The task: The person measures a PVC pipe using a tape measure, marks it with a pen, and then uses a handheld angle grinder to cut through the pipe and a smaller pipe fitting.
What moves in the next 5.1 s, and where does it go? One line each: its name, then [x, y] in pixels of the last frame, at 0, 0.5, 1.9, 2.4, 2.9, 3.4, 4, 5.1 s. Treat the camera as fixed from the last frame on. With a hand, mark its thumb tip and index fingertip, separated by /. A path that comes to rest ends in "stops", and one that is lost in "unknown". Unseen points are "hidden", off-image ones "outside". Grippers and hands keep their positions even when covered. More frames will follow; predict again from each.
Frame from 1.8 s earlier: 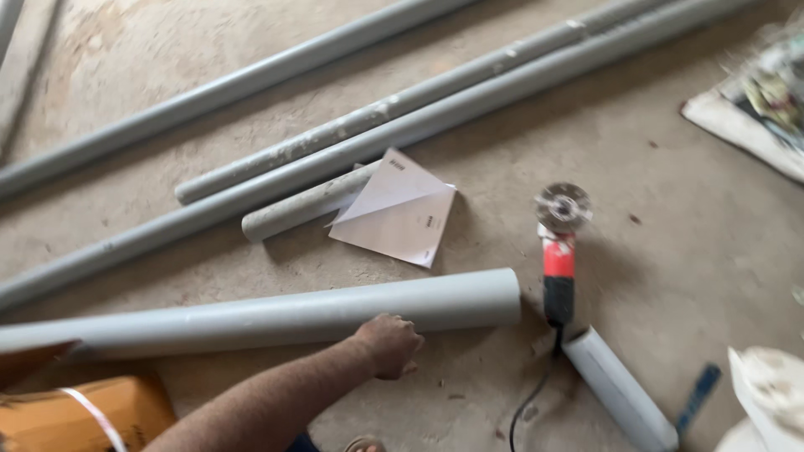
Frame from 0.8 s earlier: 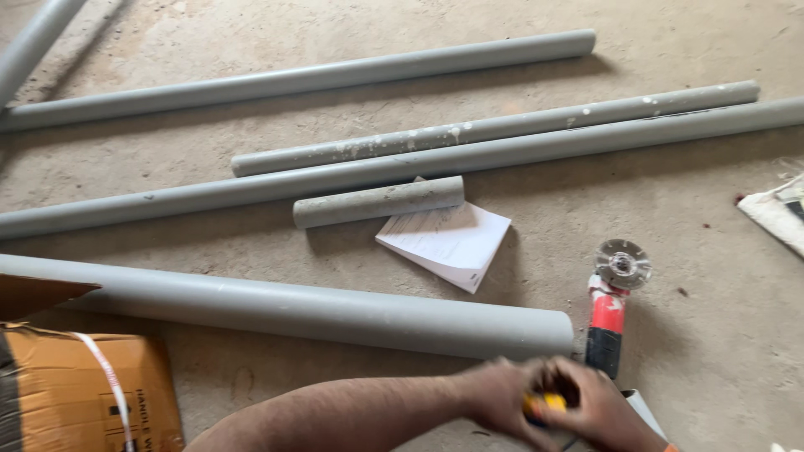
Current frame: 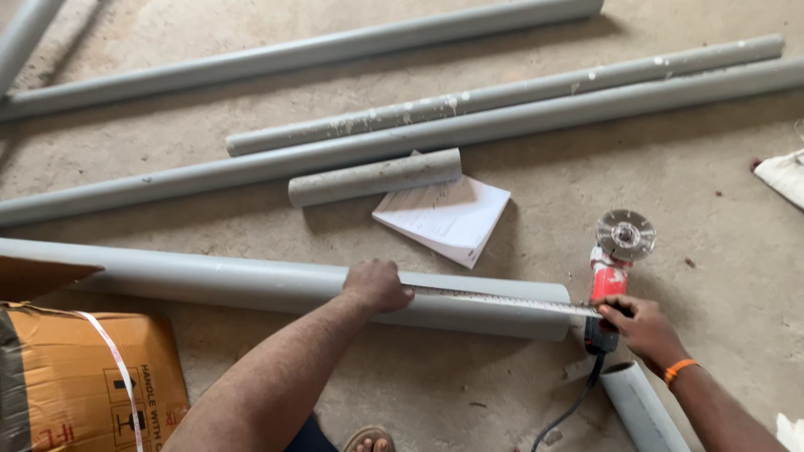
wide grey PVC pipe: [289, 288] [289, 288] [289, 288] [289, 288] [284, 288] [299, 290] stops
yellow tape measure: [397, 293] [396, 298] [410, 305] [419, 306] [408, 361] [396, 421] stops
left hand: [414, 294]/[394, 283] [410, 299]/[388, 288] [412, 300]/[396, 293] [423, 305]/[408, 299] [407, 294]/[397, 290] [449, 357]/[459, 343] [435, 317]/[476, 305] [430, 329]/[483, 302]
right hand: [600, 311]/[591, 310] [570, 303]/[570, 297] [489, 312]/[500, 299] [489, 315]/[499, 295] [487, 318]/[499, 279] [484, 317]/[497, 288] [486, 309]/[499, 281] [507, 345]/[518, 276]

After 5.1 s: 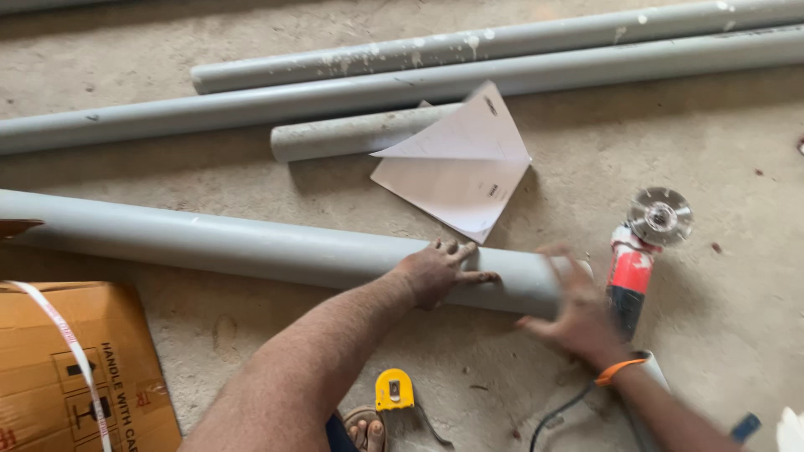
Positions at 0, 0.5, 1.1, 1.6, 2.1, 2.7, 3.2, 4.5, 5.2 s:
wide grey PVC pipe: [297, 254] [309, 248] [334, 251] [338, 250] [353, 239] [353, 239] [367, 233] [360, 240] [363, 244]
red and black angle grinder: [632, 269] [630, 259] [687, 281] [712, 391] [746, 365] [688, 344] [660, 341] [635, 346] [663, 339]
left hand: [437, 300]/[497, 274] [433, 296]/[496, 255] [439, 291]/[464, 234] [435, 292]/[471, 227] outside/[627, 448] [598, 406]/[588, 367] [496, 277]/[521, 209] [492, 289]/[525, 224] [504, 299]/[537, 226]
right hand: [522, 320]/[540, 248] [607, 294]/[638, 286] [662, 322]/[665, 325] [677, 431]/[663, 430] [686, 384]/[677, 378] [633, 374]/[652, 364] [621, 380]/[645, 364] [591, 383]/[612, 372] [606, 370]/[632, 352]

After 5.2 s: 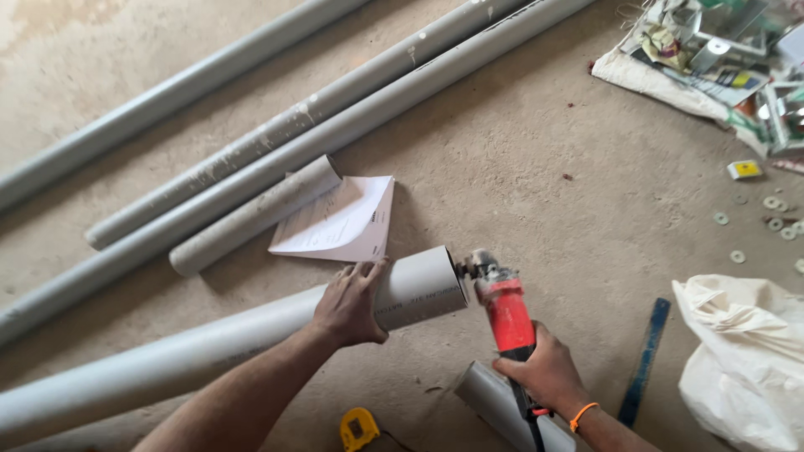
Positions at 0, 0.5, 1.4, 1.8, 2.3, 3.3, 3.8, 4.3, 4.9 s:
red and black angle grinder: [509, 319] [510, 311] [501, 324] [500, 326] [498, 327] [498, 331] [496, 330] [495, 329] [513, 322]
right hand: [495, 363]/[518, 334] [494, 353]/[513, 331] [489, 369]/[509, 341] [487, 370]/[508, 339] [486, 372]/[506, 342] [486, 375]/[507, 346] [484, 375]/[505, 345] [485, 377]/[506, 348] [496, 366]/[519, 338]

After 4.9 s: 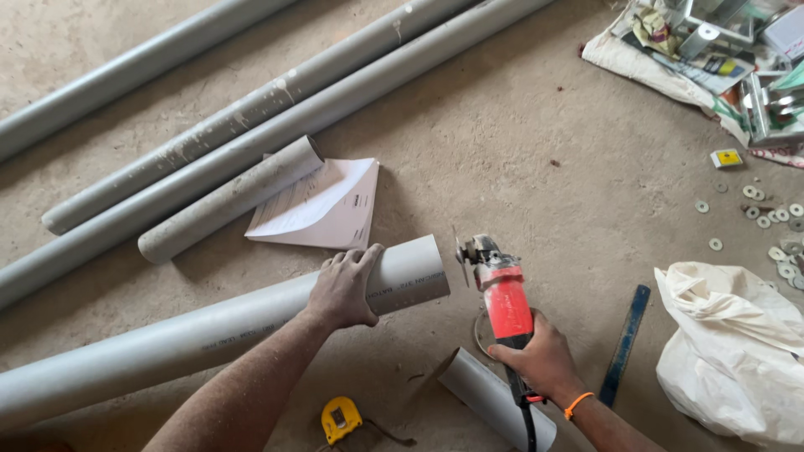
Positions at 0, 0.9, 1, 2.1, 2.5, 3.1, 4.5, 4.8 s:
wide grey PVC pipe: [226, 330] [222, 328] [222, 336] [264, 321] [264, 321] [264, 321] [236, 338] [238, 335]
red and black angle grinder: [506, 306] [495, 319] [495, 316] [557, 320] [544, 324] [598, 288] [589, 280] [589, 280]
left hand: [372, 320]/[378, 246] [377, 317]/[382, 242] [380, 324]/[386, 248] [562, 396]/[555, 401] [579, 416]/[553, 419] [419, 371]/[405, 343] [370, 336]/[374, 265] [374, 335]/[378, 263]
right hand: [490, 350]/[512, 323] [484, 363]/[506, 337] [485, 357]/[506, 339] [552, 338]/[557, 336] [549, 349]/[551, 337] [598, 309]/[601, 306] [519, 294]/[519, 287] [532, 289]/[529, 281]

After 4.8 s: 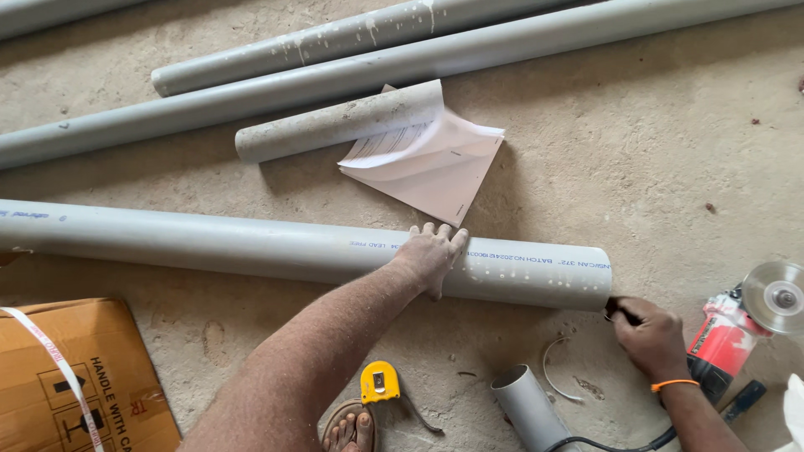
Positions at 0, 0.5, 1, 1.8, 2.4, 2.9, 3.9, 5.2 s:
wide grey PVC pipe: [306, 251] [300, 251] [286, 255] [270, 255] [280, 265] [251, 264] stops
yellow tape measure: [379, 382] [379, 382] [379, 382] [422, 382] [642, 366] [620, 357] [566, 302] [374, 239]
left hand: [432, 300]/[461, 230] [429, 298]/[457, 229] [429, 299]/[457, 229] [455, 302]/[478, 221] [447, 306]/[473, 244] [478, 326]/[503, 235] [564, 325]/[571, 318] [402, 241]/[395, 244]
right hand: [610, 315]/[609, 306] [603, 316]/[601, 310] [561, 375]/[553, 358] [421, 391]/[435, 360] [658, 339]/[654, 325] [603, 362]/[638, 321] [627, 291]/[607, 308] [709, 289]/[695, 293]

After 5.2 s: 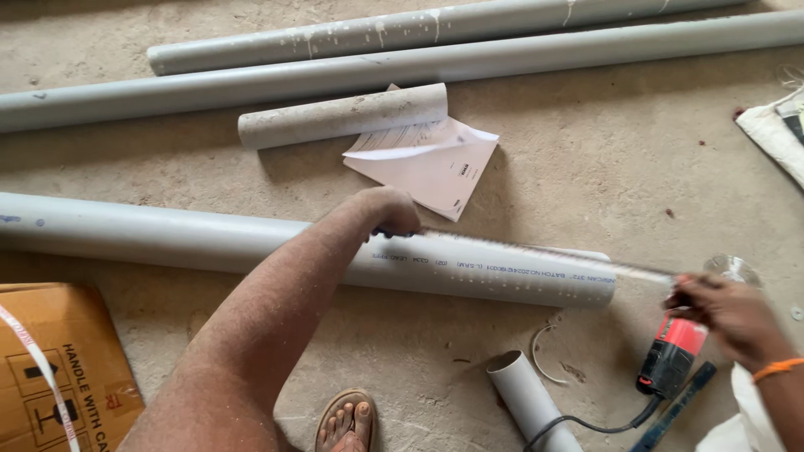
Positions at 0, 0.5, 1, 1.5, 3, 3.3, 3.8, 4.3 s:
yellow tape measure: [392, 231] [383, 249] [391, 249] [388, 244] [406, 240] [464, 264] [429, 370] hidden
red and black angle grinder: [683, 333] [683, 333] [683, 333] [683, 333] [683, 333] [683, 333] [695, 322] [683, 302]
left hand: [421, 233]/[410, 236] [397, 249]/[385, 250] [395, 248]/[387, 244] [396, 241]/[388, 241] [431, 240]/[406, 235] [491, 262]/[466, 243] [452, 366]/[448, 354] [545, 391]/[529, 362]
right hand: [685, 279]/[672, 283] [619, 274]/[615, 279] [617, 274]/[614, 278] [617, 271]/[614, 279] [622, 269]/[618, 274] [639, 264]/[635, 268] [677, 339]/[713, 356] [673, 319]/[668, 332]

